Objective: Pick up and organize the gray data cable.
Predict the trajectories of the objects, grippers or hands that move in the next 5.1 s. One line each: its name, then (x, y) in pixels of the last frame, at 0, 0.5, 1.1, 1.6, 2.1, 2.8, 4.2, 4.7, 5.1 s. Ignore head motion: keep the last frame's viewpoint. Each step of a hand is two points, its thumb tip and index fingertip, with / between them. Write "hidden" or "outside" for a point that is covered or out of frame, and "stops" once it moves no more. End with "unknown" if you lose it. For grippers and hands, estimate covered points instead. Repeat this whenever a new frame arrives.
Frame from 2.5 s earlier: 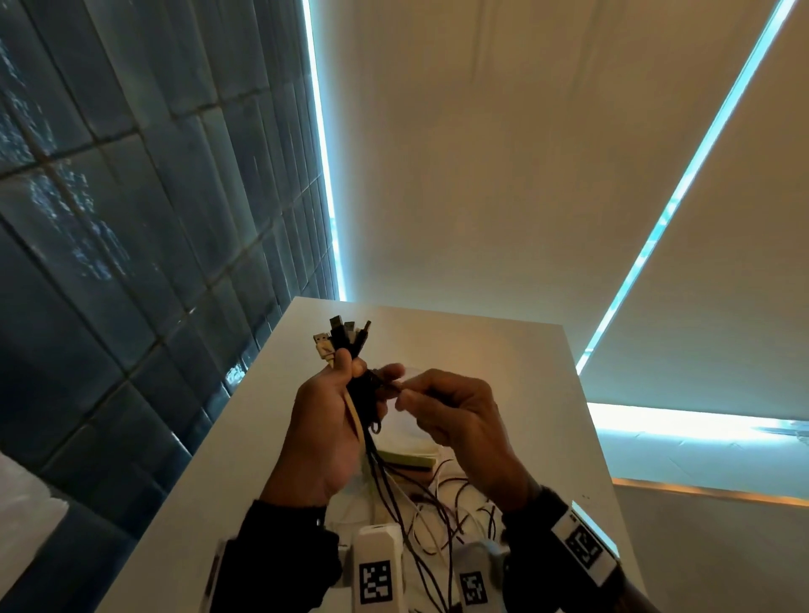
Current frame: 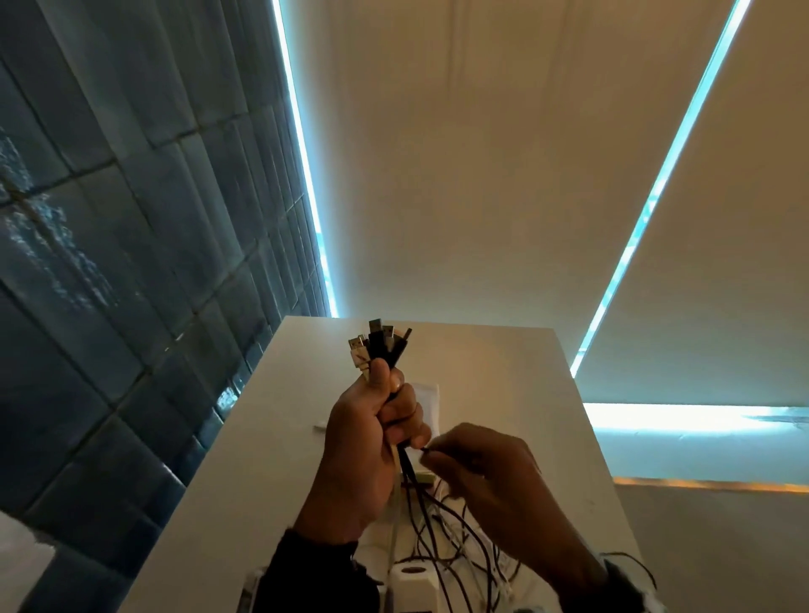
bundle of black and white cables: (394, 423) (346, 436) (451, 420) (343, 424) (407, 478) (390, 481) (382, 476) (353, 479) (366, 454)
dark gray data cable: hidden (484, 535) (484, 535) (484, 535) (484, 535) (474, 485) (448, 476) (436, 423) (419, 471)
left hand: (384, 358)/(400, 391) (338, 371)/(357, 400) (437, 343)/(463, 378) (294, 323)/(304, 350) (385, 369)/(399, 398) (390, 387)/(386, 417) (371, 374)/(386, 416) (334, 384)/(355, 417) (336, 369)/(361, 403)
right hand: (426, 458)/(417, 461) (778, 502)/(752, 496) (455, 469)/(436, 439) (598, 578)/outside (537, 582)/(545, 587) (472, 449)/(454, 449) (436, 467)/(441, 491) (440, 417)/(432, 435) (414, 464)/(419, 486)

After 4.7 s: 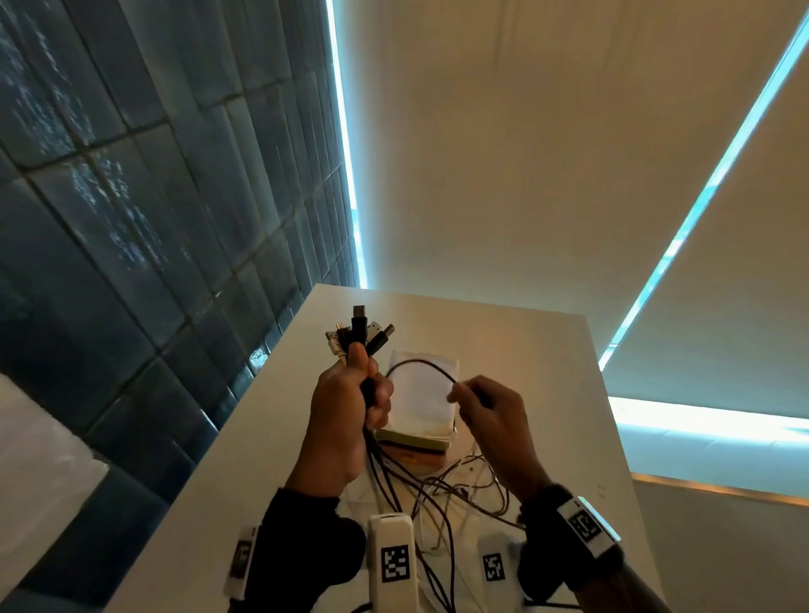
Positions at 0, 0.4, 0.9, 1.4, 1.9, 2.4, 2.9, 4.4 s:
bundle of black and white cables: (369, 430) (382, 407) (380, 420) (375, 420) (380, 420) (391, 413) (378, 414) (372, 417)
dark gray data cable: (450, 379) (428, 418) (436, 432) (447, 415) (433, 374) (419, 380) (402, 393) (399, 380)
left hand: (357, 341)/(375, 373) (359, 326)/(381, 359) (360, 327)/(379, 364) (362, 330)/(378, 365) (360, 334)/(383, 360) (368, 324)/(382, 357) (351, 327)/(368, 356) (346, 329)/(362, 358)
right hand: (457, 385)/(448, 401) (427, 424)/(431, 445) (443, 435)/(447, 457) (468, 440)/(464, 457) (422, 395)/(436, 421) (425, 416)/(445, 441) (451, 442)/(455, 466) (436, 436)/(437, 458)

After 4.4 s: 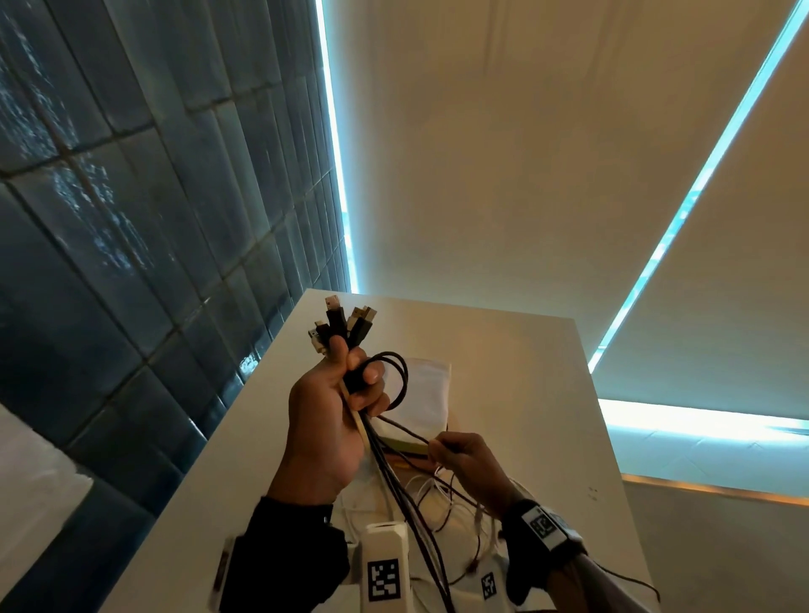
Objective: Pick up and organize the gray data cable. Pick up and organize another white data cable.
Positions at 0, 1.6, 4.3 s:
bundle of black and white cables: (367, 427) (359, 423) (356, 394)
dark gray data cable: (394, 389) (388, 370) hidden
left hand: (339, 338)/(357, 367) (343, 337)/(372, 367) (319, 292)/(331, 322)
right hand: (430, 443)/(431, 465) (527, 416)/(521, 445) (584, 610)/(583, 600)

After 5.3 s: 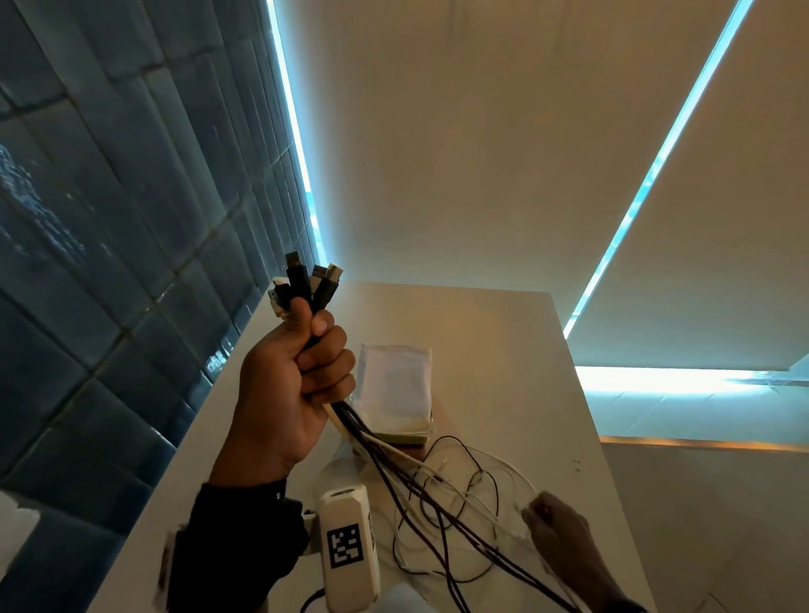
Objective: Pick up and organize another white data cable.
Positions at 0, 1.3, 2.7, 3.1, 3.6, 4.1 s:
bundle of black and white cables: (340, 409) (380, 406) (343, 398) (364, 421) (367, 432) (374, 435)
white data cable: (516, 480) (412, 417) hidden hidden hidden hidden
left hand: (301, 300)/(319, 336) (359, 310)/(367, 344) (275, 296)/(293, 322) (318, 320)/(330, 348) (334, 324)/(345, 357) (344, 328)/(353, 361)
right hand: (521, 511)/(529, 528) (436, 404)/(433, 428) (459, 459)/(473, 510) (511, 545)/(531, 566) (510, 528)/(517, 525) (506, 526)/(525, 518)

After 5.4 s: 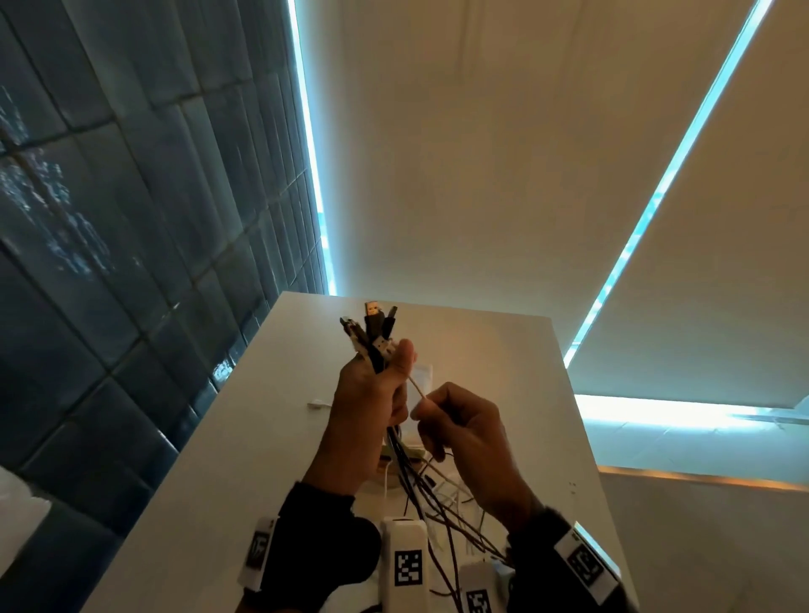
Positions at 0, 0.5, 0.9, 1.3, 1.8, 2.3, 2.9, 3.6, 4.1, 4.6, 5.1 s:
bundle of black and white cables: (393, 432) (391, 432) (366, 436) (365, 444) (372, 417) (364, 427) (354, 433) (354, 416) (351, 424) (359, 426) (343, 418)
white data cable: (420, 392) (410, 420) (414, 440) (427, 459) (395, 409) (395, 427) (401, 437) (384, 414) (378, 418) (394, 375) (365, 397)
left hand: (406, 344)/(416, 364) (378, 338)/(394, 376) (350, 336)/(360, 378) (358, 341)/(370, 377) (351, 331)/(369, 354) (350, 326)/(364, 365) (347, 330)/(359, 372) (323, 325)/(339, 356) (330, 329)/(341, 365) (341, 330)/(356, 365) (313, 320)/(323, 353)
right hand: (424, 402)/(417, 416) (420, 416)/(418, 441) (438, 447)/(438, 470) (456, 440)/(452, 459) (417, 430)/(415, 449) (421, 454)/(422, 473) (443, 430)/(438, 447) (422, 443)/(416, 457) (423, 470)/(418, 483) (421, 379)/(417, 391) (411, 443)/(409, 455)

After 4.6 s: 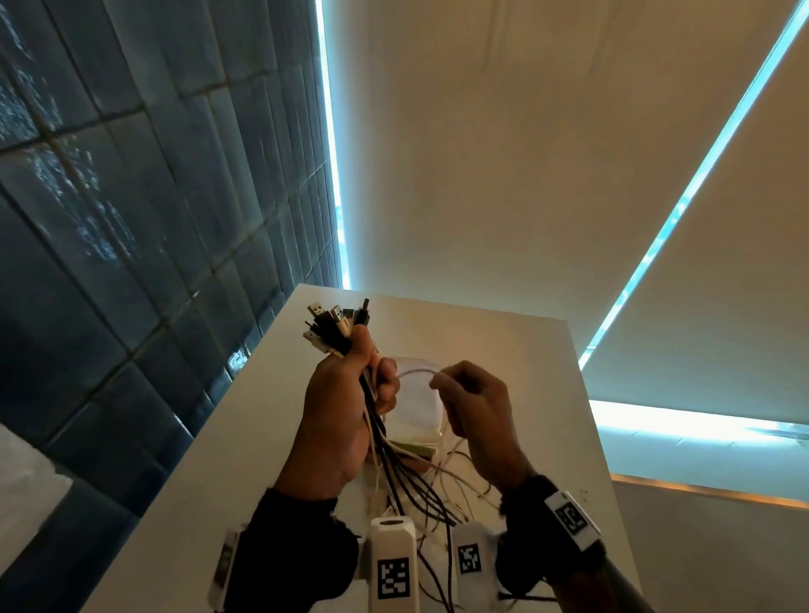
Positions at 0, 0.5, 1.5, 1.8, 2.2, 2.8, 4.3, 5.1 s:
bundle of black and white cables: (375, 422) (360, 414) (363, 425) (377, 419) (364, 417) (353, 418) (364, 415) (374, 421)
white data cable: (411, 373) (382, 394) (398, 414) (386, 378) (385, 384) (378, 384) (393, 376) (392, 369)
left hand: (361, 326)/(375, 361) (333, 314)/(343, 347) (360, 334)/(366, 368) (367, 332)/(385, 359) (342, 317)/(349, 353) (337, 320)/(344, 357) (348, 315)/(351, 355) (369, 337)/(388, 368)
right hand: (437, 378)/(433, 390) (425, 442)/(423, 454) (445, 407)/(442, 415) (410, 399)/(403, 408) (432, 436)/(422, 448) (465, 488)/(458, 503) (453, 464)/(450, 482) (438, 378)/(434, 384)

